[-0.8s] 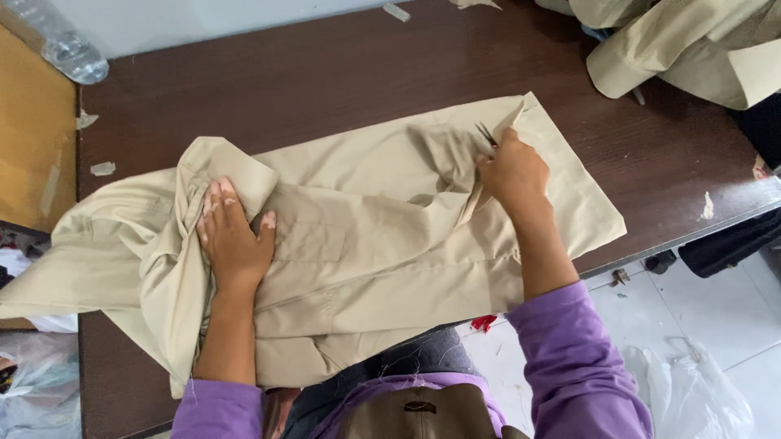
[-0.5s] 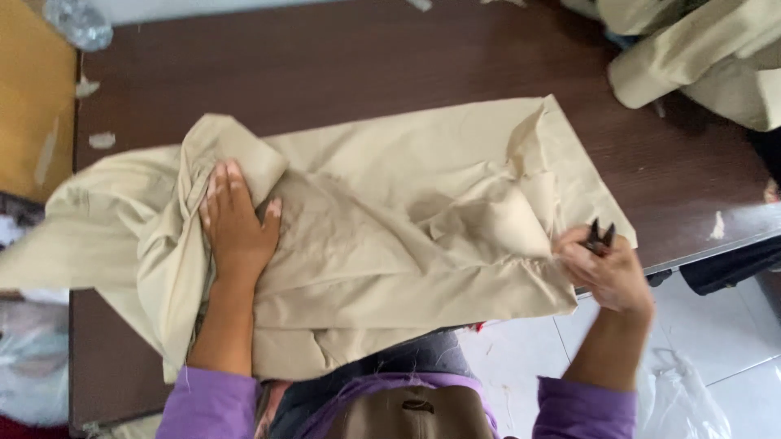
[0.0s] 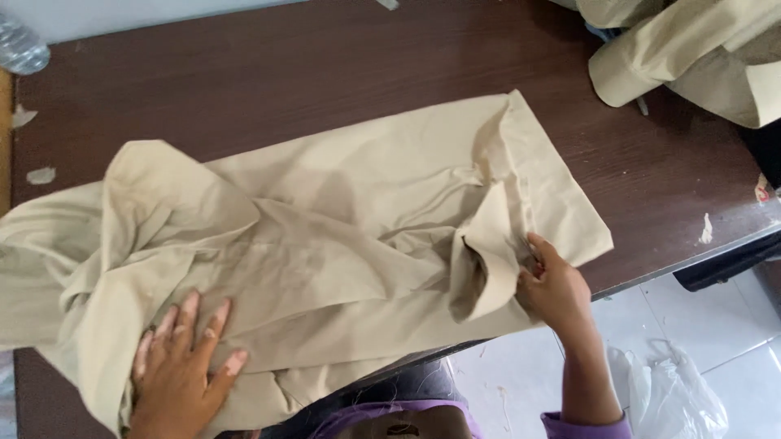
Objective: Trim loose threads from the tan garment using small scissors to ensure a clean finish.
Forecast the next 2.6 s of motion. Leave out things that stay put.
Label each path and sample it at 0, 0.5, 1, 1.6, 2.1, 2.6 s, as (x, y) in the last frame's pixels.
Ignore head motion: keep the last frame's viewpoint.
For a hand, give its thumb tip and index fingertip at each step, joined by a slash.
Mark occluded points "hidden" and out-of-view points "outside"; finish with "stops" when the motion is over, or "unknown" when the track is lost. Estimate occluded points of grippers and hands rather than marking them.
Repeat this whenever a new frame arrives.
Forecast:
tan long-sleeved shirt: (305, 262) (280, 189) (309, 166) (311, 149) (291, 153) (292, 146)
small black thread scissors: (535, 262) (517, 157) (513, 245) (508, 358) (453, 302) (441, 318)
left hand: (242, 359)/(227, 304) (256, 241)/(236, 192) (304, 202)/(321, 169) (221, 189)/(216, 158) (232, 318)/(251, 284) (250, 306)/(258, 268)
right hand: (526, 276)/(530, 236) (490, 162)/(495, 144) (522, 160)/(532, 156) (474, 356)/(468, 366) (430, 289)/(431, 283) (405, 301)/(401, 296)

